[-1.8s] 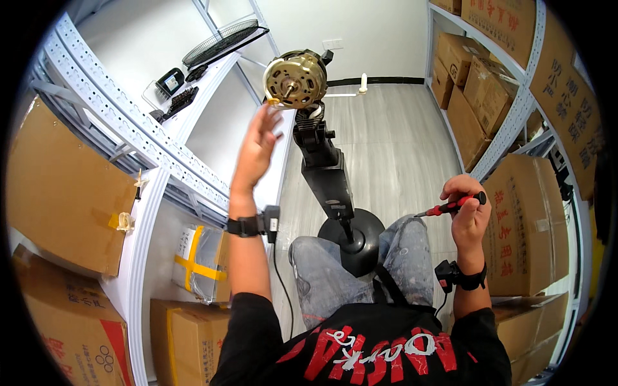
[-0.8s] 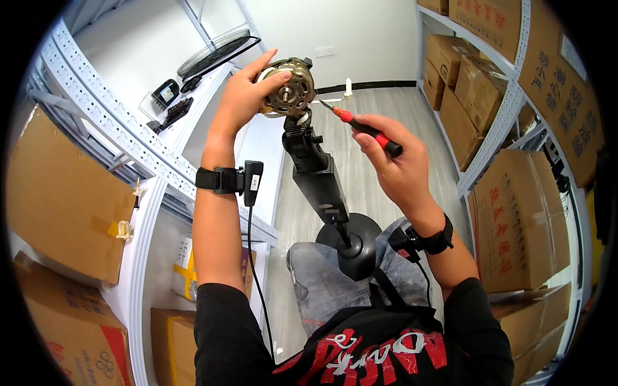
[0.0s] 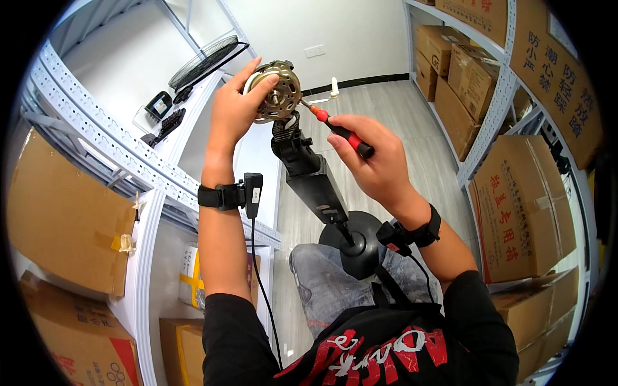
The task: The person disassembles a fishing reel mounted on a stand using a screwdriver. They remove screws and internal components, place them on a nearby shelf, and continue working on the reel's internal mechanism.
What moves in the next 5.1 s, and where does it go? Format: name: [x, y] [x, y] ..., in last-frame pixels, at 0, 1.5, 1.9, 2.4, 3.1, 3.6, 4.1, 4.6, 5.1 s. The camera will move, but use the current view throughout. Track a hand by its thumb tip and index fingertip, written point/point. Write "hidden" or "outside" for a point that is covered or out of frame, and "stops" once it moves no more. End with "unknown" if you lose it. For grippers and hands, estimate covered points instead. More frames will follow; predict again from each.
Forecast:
red and black screwdriver: [335, 127] [331, 111] [338, 107] [352, 103] [341, 97] [339, 101] [324, 125] [336, 105] [330, 105]
brass fan motor on black stand: [275, 92] [281, 89] [282, 89] [293, 83] [292, 82] [288, 83] [275, 90] [290, 83] [284, 86]
left hand: [275, 76]/[261, 63] [286, 75]/[268, 64] [285, 74]/[266, 66] [298, 69]/[271, 75] [295, 67]/[271, 77] [283, 69]/[269, 64] [267, 73]/[266, 61] [290, 68]/[269, 62] [280, 69]/[266, 62]
right hand: [332, 140]/[336, 122] [335, 123]/[335, 121] [342, 114]/[340, 106] [356, 94]/[350, 114] [342, 101]/[362, 106] [346, 110]/[351, 103] [324, 127]/[319, 127] [334, 112]/[345, 122] [337, 109]/[335, 115]

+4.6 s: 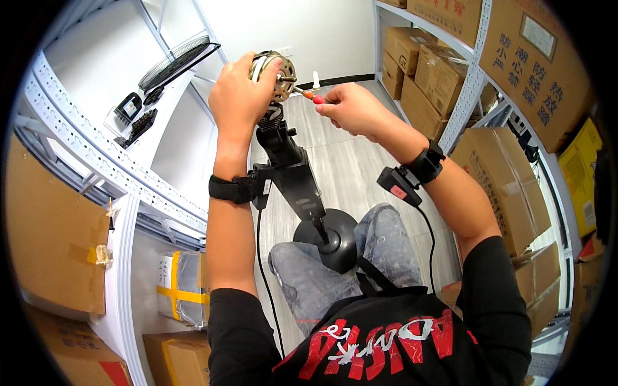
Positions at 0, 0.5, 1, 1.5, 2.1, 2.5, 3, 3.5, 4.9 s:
red and black screwdriver: [320, 100] [316, 99] [315, 95] [332, 99] [317, 95] [313, 92] [331, 101] [317, 114] [339, 123]
brass fan motor on black stand: [274, 78] [270, 81] [273, 79] [272, 79] [271, 79] [272, 79] [269, 82] [259, 86] [258, 86]
left hand: [278, 62]/[255, 57] [269, 63]/[252, 57] [274, 62]/[254, 58] [272, 62]/[253, 57] [273, 62]/[252, 58] [272, 62]/[252, 58] [263, 65]/[252, 59] [246, 65]/[250, 56] [247, 67]/[248, 60]
right hand: [318, 107]/[327, 116] [323, 103]/[319, 109] [323, 102]/[331, 108] [331, 97]/[321, 104] [316, 97]/[328, 105] [321, 101]/[330, 101] [332, 107]/[321, 103] [324, 125]/[312, 116] [349, 142]/[339, 121]

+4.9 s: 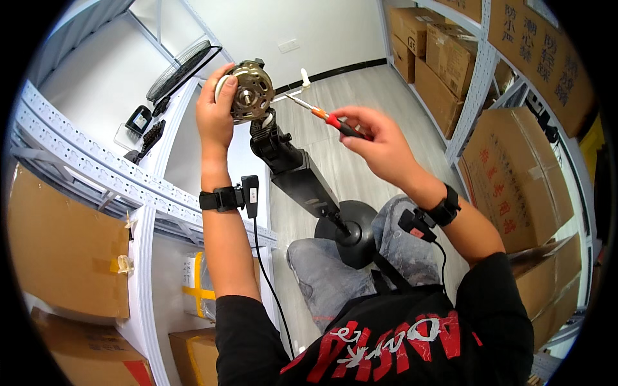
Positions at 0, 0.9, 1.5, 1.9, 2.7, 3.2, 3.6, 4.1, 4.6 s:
red and black screwdriver: [334, 122] [370, 155] [372, 152] [367, 162] [316, 117] [308, 113] [294, 101] [303, 101] [293, 99]
right hand: [347, 140]/[334, 119] [380, 178]/[365, 143] [386, 172]/[361, 143] [383, 183]/[360, 157] [334, 132]/[319, 114] [323, 129]/[313, 116] [311, 128]/[315, 130] [316, 111]/[307, 98] [311, 124]/[315, 123]

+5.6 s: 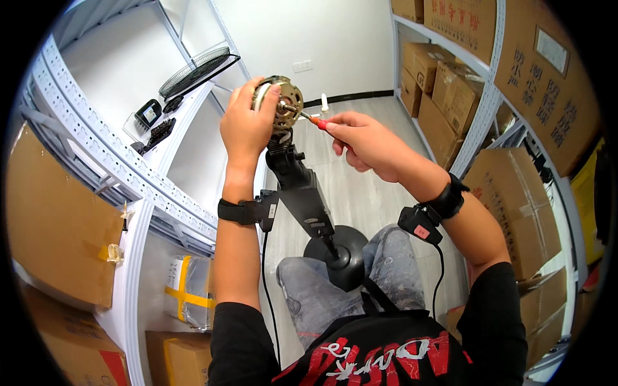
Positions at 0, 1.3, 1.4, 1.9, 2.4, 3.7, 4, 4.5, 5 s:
red and black screwdriver: [323, 125] [341, 110] [343, 109] [341, 106] [347, 107] [344, 105] [336, 107] stops
left hand: [277, 88]/[261, 81] [295, 95]/[288, 78] [294, 96]/[288, 79] [293, 95]/[286, 79] [293, 94]/[288, 77] [284, 98]/[283, 78] [284, 97]/[282, 77] [283, 96]/[282, 77] [259, 144]/[270, 145]
right hand: [329, 127]/[327, 136] [339, 110]/[359, 124] [339, 112]/[359, 118] [339, 114]/[359, 109] [344, 109]/[351, 110] [344, 92]/[339, 115] [339, 104]/[339, 115] [339, 111]/[340, 107] [338, 110]/[341, 109]

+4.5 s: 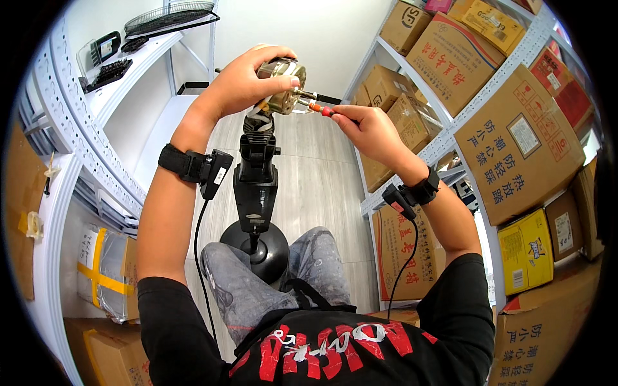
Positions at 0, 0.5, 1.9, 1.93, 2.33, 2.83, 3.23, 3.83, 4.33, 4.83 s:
red and black screwdriver: [328, 112] [328, 112] [342, 119] [344, 119] [341, 120] [339, 119] [341, 120] [338, 121] [333, 116] [340, 126]
left hand: [293, 82]/[294, 61] [285, 135]/[289, 139] [325, 101]/[340, 113] [326, 101]/[340, 114] [325, 100]/[340, 113] [325, 102]/[341, 114] [324, 102]/[340, 115] [324, 104]/[341, 116] [321, 102]/[339, 113] [327, 115]/[347, 122]
right hand: [334, 118]/[331, 114] [335, 118]/[334, 116] [368, 136]/[371, 131] [371, 133]/[374, 128] [366, 139]/[370, 133] [361, 139]/[363, 136] [368, 140]/[370, 131] [363, 123]/[348, 137] [342, 120]/[342, 139] [345, 136]/[352, 142]

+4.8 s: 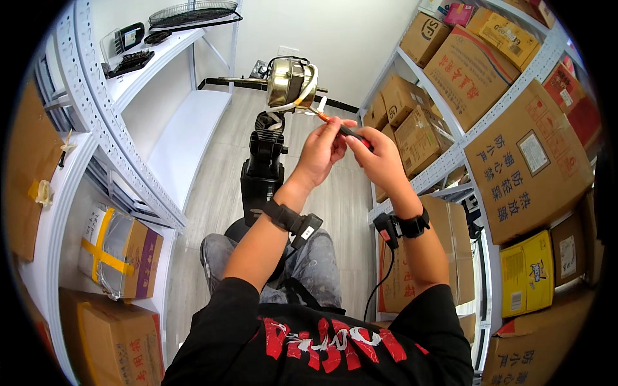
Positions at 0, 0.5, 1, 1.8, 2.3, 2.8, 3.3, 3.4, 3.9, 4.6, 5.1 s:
red and black screwdriver: [344, 129] [367, 130] [386, 150] [322, 96] [312, 91] [310, 84] [353, 100] [354, 95] [346, 88] [343, 94] [348, 89]
brass fan motor on black stand: [291, 84] [297, 84] [285, 91] [279, 92] [278, 91] [282, 90] [299, 87] [298, 85] [287, 82] stops
left hand: [332, 118]/[351, 126] [314, 74]/[291, 52] [277, 98]/[290, 61] [259, 89]/[284, 66] [258, 90]/[283, 64] [262, 89]/[286, 64] [286, 96]/[301, 62] [290, 96]/[302, 61] [288, 96]/[286, 49] [291, 97]/[284, 50] [297, 97]/[290, 51]
right hand: [347, 140]/[355, 146] [384, 148]/[378, 149] [388, 151]/[388, 146] [358, 162]/[347, 154] [327, 165]/[328, 154] [325, 127]/[317, 121] [365, 107]/[360, 100] [359, 95]/[356, 103] [345, 88]/[361, 102] [345, 87]/[346, 112] [347, 85]/[357, 108]

